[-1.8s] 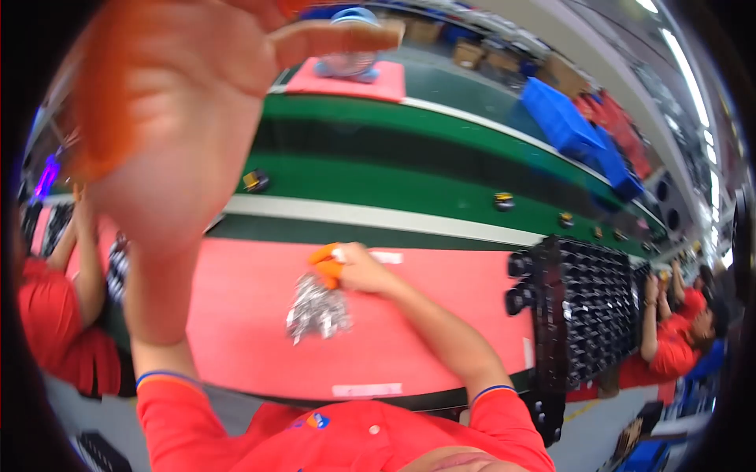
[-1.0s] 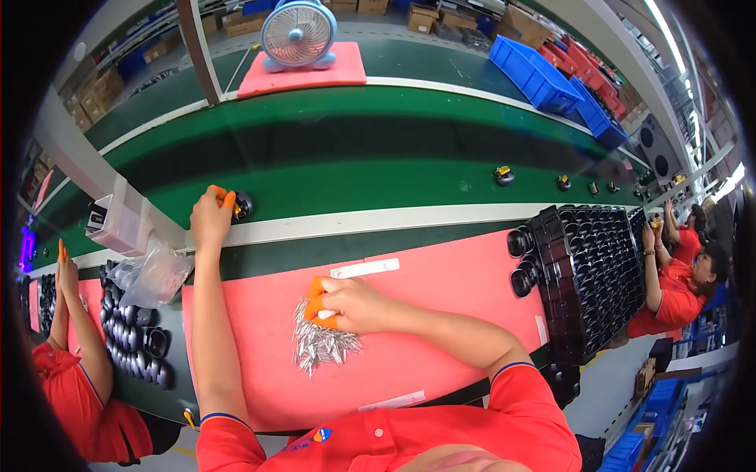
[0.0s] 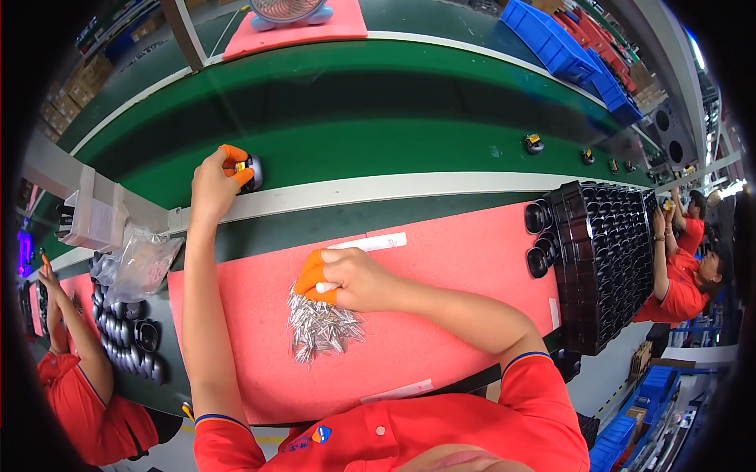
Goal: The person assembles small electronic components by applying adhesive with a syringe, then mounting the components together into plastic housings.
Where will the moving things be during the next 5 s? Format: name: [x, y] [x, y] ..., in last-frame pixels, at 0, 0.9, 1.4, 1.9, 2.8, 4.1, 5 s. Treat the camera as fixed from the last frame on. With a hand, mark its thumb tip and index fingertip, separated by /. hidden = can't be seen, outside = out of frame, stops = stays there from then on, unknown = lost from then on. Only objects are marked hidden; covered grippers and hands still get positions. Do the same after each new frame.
black earbud case with yellow battery: [248, 172] [324, 255] [314, 257] [321, 258] [324, 263] [386, 282] [319, 167]
white pen-shaped tool with metal tip: [326, 287] [404, 235] [385, 248] [383, 248] [363, 277] [451, 237] [451, 234]
left hand: [241, 171]/[239, 158] [332, 252]/[321, 235] [335, 261]/[326, 242] [340, 257]/[329, 240] [333, 260]/[327, 235] [415, 286]/[411, 260] [342, 143]/[323, 119]
right hand: [314, 295]/[304, 288] [360, 244]/[356, 234] [353, 250]/[346, 240] [355, 246]/[345, 235] [356, 270]/[341, 251] [500, 173]/[474, 184] [491, 163]/[445, 176]

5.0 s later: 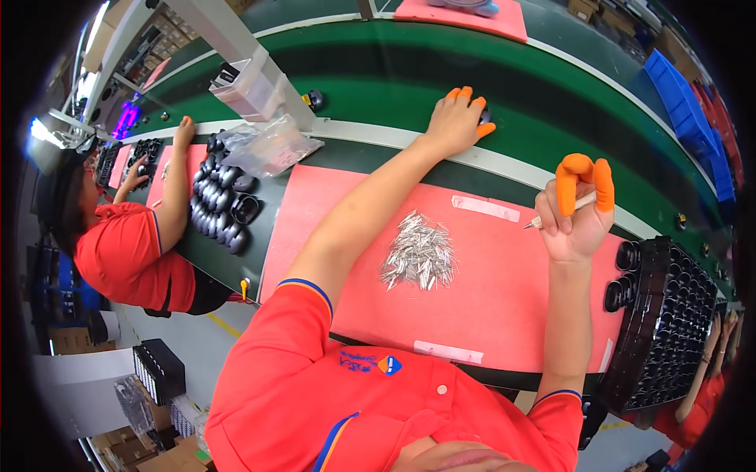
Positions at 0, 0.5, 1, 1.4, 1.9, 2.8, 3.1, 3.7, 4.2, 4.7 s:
black earbud case with yellow battery: [482, 116] [511, 130] stops
black earbud case with yellow battery: [313, 100] [328, 101] [347, 100] [376, 103] [445, 176] [432, 171] [433, 171] [433, 173] [439, 175] [472, 226]
white pen-shaped tool with metal tip: [562, 210] [557, 208] [543, 196] [446, 226] [475, 221] [521, 199] [518, 202] [507, 214] [498, 226] [537, 219]
left hand: [489, 122]/[479, 96] [322, 83]/[323, 81] [342, 93]/[342, 92] [378, 100]/[378, 86] [457, 177]/[454, 157] [459, 199]/[458, 175] [458, 203]/[459, 180] [465, 200]/[457, 180] [463, 200]/[461, 175] [490, 269]/[501, 241]
right hand: [606, 168]/[571, 158] [582, 157]/[549, 153] [524, 166]/[499, 170] [453, 225]/[439, 212] [471, 225]/[460, 209] [485, 197]/[484, 185] [483, 198]/[481, 189] [482, 198]/[479, 184] [484, 206]/[476, 190] [599, 177]/[560, 166]

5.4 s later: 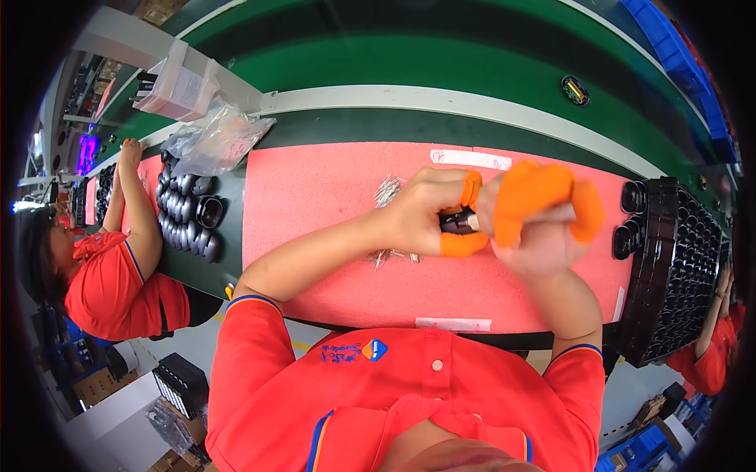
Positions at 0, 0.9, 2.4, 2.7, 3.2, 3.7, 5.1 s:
black earbud case with yellow battery: [458, 221] [496, 9] stops
white pen-shaped tool with metal tip: [526, 217] [497, 150] hidden hidden hidden hidden hidden
left hand: [479, 243]/[477, 217] [437, 70]/[419, 23] [461, 149]/[485, 141] [463, 149]/[484, 142] stops
right hand: [596, 172]/[520, 193] [499, 107]/[470, 99] [411, 169]/[409, 181] [411, 168]/[410, 181] [413, 172]/[415, 185] stops

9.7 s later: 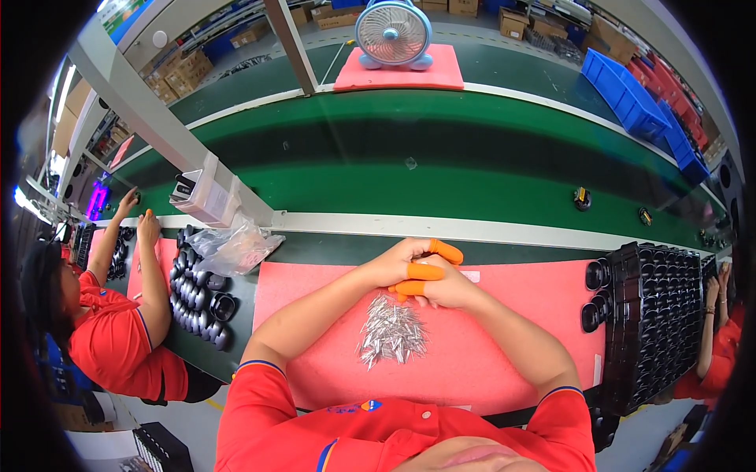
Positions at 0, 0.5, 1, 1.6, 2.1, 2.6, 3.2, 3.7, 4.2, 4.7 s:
black earbud case with yellow battery: hidden [263, 187] [263, 187] [263, 187] [263, 187] [263, 187] [263, 187] [263, 187] [292, 190] [312, 192]
left hand: [439, 268]/[455, 255] [439, 270]/[454, 259] [440, 270]/[456, 260] [439, 278]/[456, 261] [440, 274]/[459, 260] [441, 275]/[456, 261] [451, 272]/[463, 261] [453, 273]/[465, 257] [342, 172]/[328, 177] [316, 187]/[313, 184]
right hand: [398, 288]/[404, 297] [398, 288]/[404, 297] [398, 286]/[401, 295] [398, 289]/[404, 297] [401, 286]/[402, 295] [402, 290]/[402, 295] [410, 282]/[411, 290] [412, 283]/[407, 286] [407, 316]/[398, 307] [406, 311]/[401, 304]

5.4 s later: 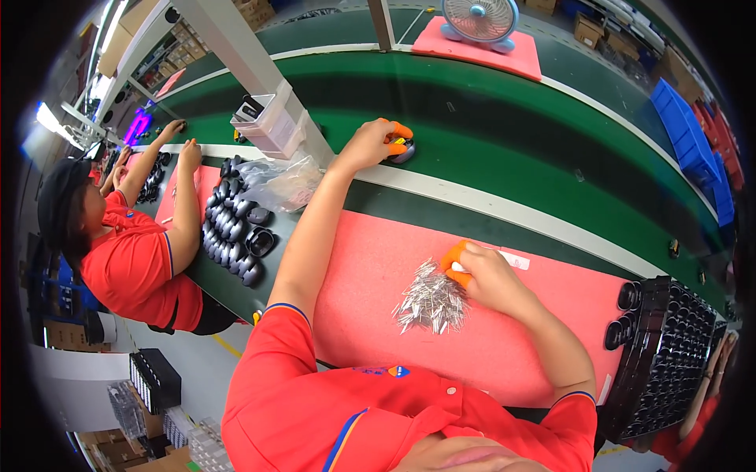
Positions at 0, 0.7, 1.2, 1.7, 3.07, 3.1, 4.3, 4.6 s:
black earbud case with yellow battery: [400, 149] [476, 229] [480, 236] [481, 237] [484, 255] [485, 258] [484, 257] [507, 177]
white pen-shaped tool with metal tip: [458, 267] [515, 259] [502, 280] [530, 252] [549, 236] [545, 237] [524, 246] [543, 233]
left hand: [401, 149]/[406, 134] [476, 233]/[479, 215] [478, 250]/[481, 228] [481, 252]/[480, 232] [483, 268]/[499, 246] [485, 273]/[500, 250] [493, 273]/[494, 256] [514, 192]/[508, 168]
right hand: [452, 274]/[449, 266] [499, 266]/[502, 258] [498, 277]/[489, 268] [504, 248]/[504, 241] [566, 201]/[528, 188] [571, 201]/[529, 185] [564, 214]/[529, 207] [578, 200]/[540, 193]

